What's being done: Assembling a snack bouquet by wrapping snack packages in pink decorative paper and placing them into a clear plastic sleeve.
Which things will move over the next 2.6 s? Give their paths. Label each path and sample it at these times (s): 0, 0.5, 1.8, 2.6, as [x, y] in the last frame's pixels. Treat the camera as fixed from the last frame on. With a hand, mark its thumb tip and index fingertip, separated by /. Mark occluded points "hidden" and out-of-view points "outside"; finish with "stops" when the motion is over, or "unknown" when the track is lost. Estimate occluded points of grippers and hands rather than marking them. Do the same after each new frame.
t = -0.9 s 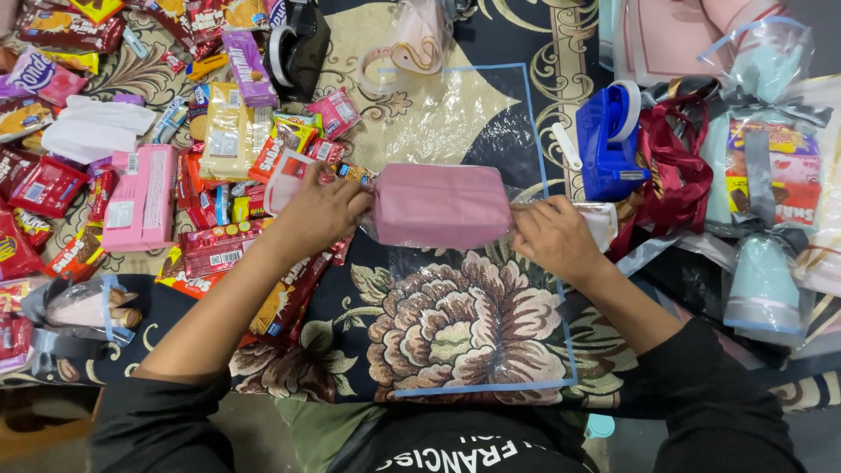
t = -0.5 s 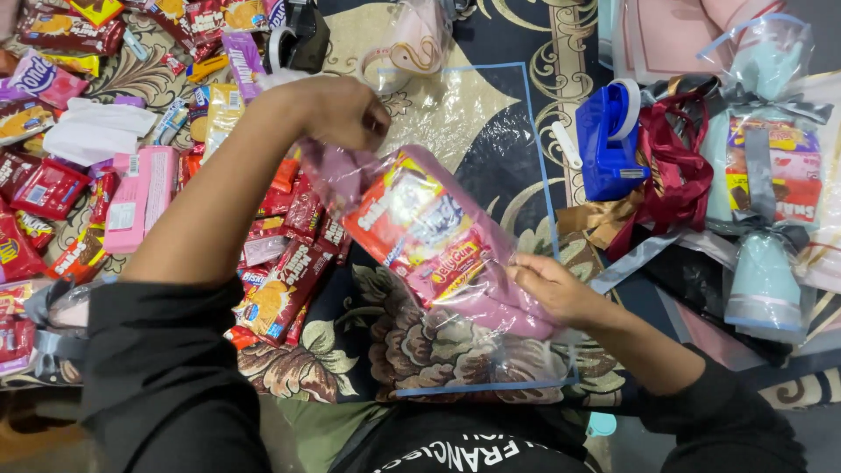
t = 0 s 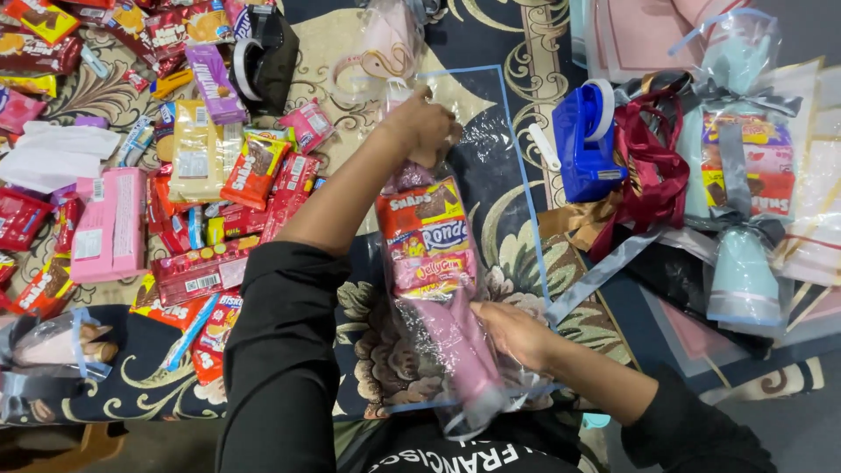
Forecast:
left hand: [436, 152]/[446, 145] [357, 182]/[347, 161] [396, 172]/[387, 173] [363, 159]/[399, 176]
right hand: [479, 305]/[456, 305] [506, 198]/[484, 187] [440, 163]/[474, 151] [434, 168]/[444, 159]

